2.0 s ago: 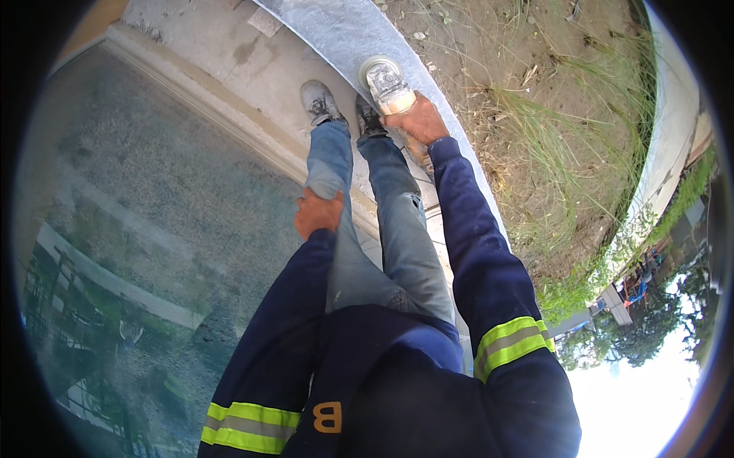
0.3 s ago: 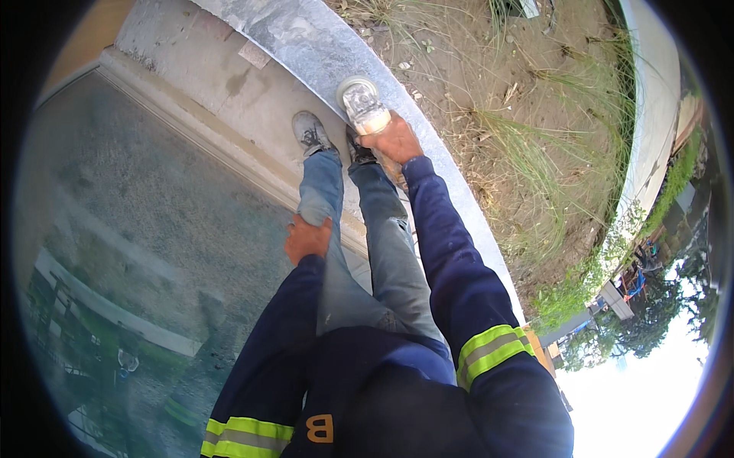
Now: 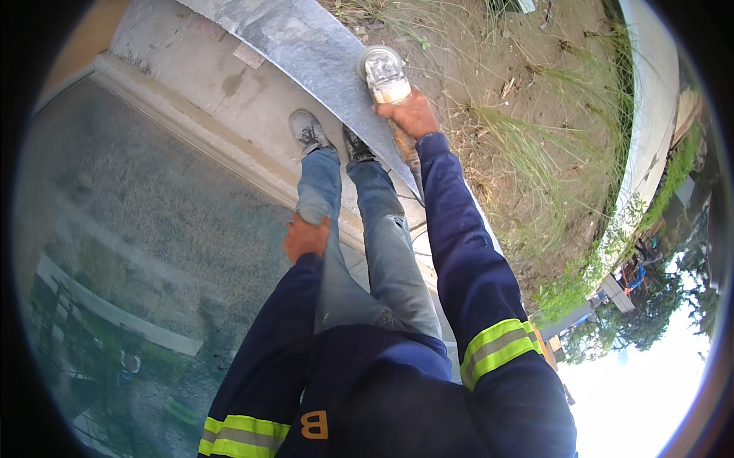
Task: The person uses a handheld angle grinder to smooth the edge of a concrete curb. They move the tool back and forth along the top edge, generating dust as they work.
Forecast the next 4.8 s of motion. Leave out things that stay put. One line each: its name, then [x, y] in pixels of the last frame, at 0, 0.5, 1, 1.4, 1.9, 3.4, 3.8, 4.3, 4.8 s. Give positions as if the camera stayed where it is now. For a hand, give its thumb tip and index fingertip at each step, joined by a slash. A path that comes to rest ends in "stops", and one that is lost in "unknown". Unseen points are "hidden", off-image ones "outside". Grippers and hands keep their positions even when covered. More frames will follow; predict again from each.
dusty angle grinder: [392, 93] [388, 117] [335, 109] [406, 124] [371, 142] [388, 143] [360, 133] [391, 131] [406, 154]
left hand: [326, 219]/[295, 218] [326, 218]/[296, 218] [326, 219]/[294, 221] [339, 211]/[310, 195] [404, 182]/[373, 155] [411, 180]/[392, 155] [394, 175]/[377, 154] [413, 170]/[395, 148] [425, 190]/[406, 164]
right hand: [372, 111]/[385, 92] [372, 132]/[388, 116] [329, 129]/[350, 107] [386, 138]/[405, 125] [360, 156]/[381, 143] [372, 156]/[394, 144] [349, 151]/[374, 136] [374, 147]/[396, 133] [388, 164]/[407, 155]

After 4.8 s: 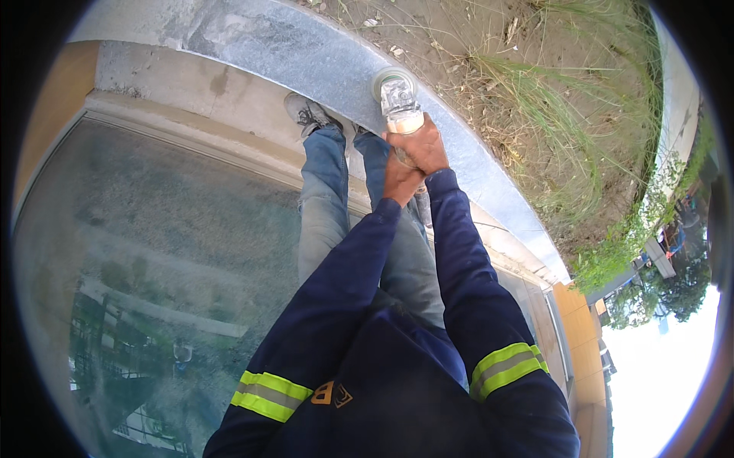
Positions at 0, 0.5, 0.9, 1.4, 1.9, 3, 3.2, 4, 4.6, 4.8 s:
dusty angle grinder: [405, 121] [378, 123] [354, 84] [372, 81] [380, 72] [370, 88] [359, 73] [303, 102] [305, 81] [328, 94]
left hand: [432, 159]/[408, 132] [412, 161]/[395, 138] [400, 125]/[383, 108] [410, 119]/[383, 94] [413, 116]/[384, 95] [409, 129]/[379, 102] [400, 113]/[371, 91] [323, 137]/[323, 124] [342, 120]/[339, 107] [342, 120]/[338, 105]
right hand: [384, 136]/[407, 122] [362, 141]/[388, 121] [341, 110]/[371, 86] [348, 101]/[377, 81] [351, 90]/[379, 72] [344, 105]/[376, 87] [335, 95]/[366, 75] [301, 128]/[327, 98] [306, 105]/[331, 75] [316, 115]/[345, 86]

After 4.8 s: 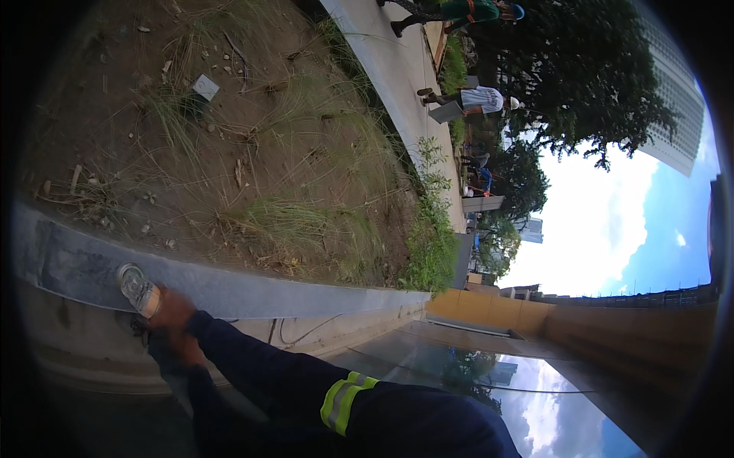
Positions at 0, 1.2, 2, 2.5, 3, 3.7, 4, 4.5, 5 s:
dusty angle grinder: [147, 300] [149, 303] [163, 292] [164, 290] [162, 299] [169, 280] [153, 296] [156, 282] [158, 284]
left hand: [167, 317]/[157, 306] [185, 307]/[163, 300] [195, 304]/[170, 295] [195, 305]/[170, 295] [200, 311]/[171, 302] [200, 297]/[178, 289] [189, 313]/[171, 304] [189, 304]/[175, 294] [196, 303]/[177, 294]
right hand: [149, 323]/[154, 289] [147, 327]/[153, 297] [156, 316]/[165, 288] [154, 316]/[162, 287] [156, 323]/[164, 294] [163, 309]/[176, 269] [154, 322]/[156, 272] [157, 309]/[158, 259] [159, 309]/[160, 264]

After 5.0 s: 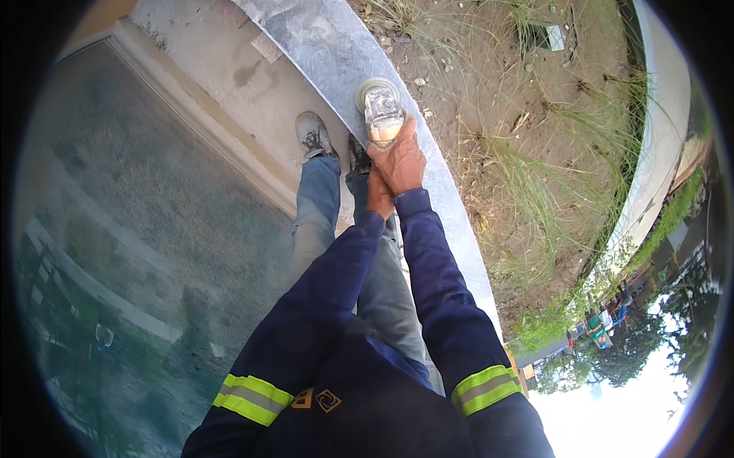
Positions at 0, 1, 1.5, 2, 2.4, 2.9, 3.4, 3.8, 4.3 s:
dusty angle grinder: [385, 128] [391, 125] [396, 125] [399, 130] [386, 143] [371, 136] [391, 125] [387, 113] [387, 111]
right hand: [368, 146]/[406, 116] [374, 145]/[412, 114] [378, 142]/[415, 114] [380, 145]/[418, 117] [371, 159]/[409, 127] [358, 153]/[393, 117] [374, 142]/[416, 112] [372, 133]/[415, 103] [372, 131]/[415, 100]

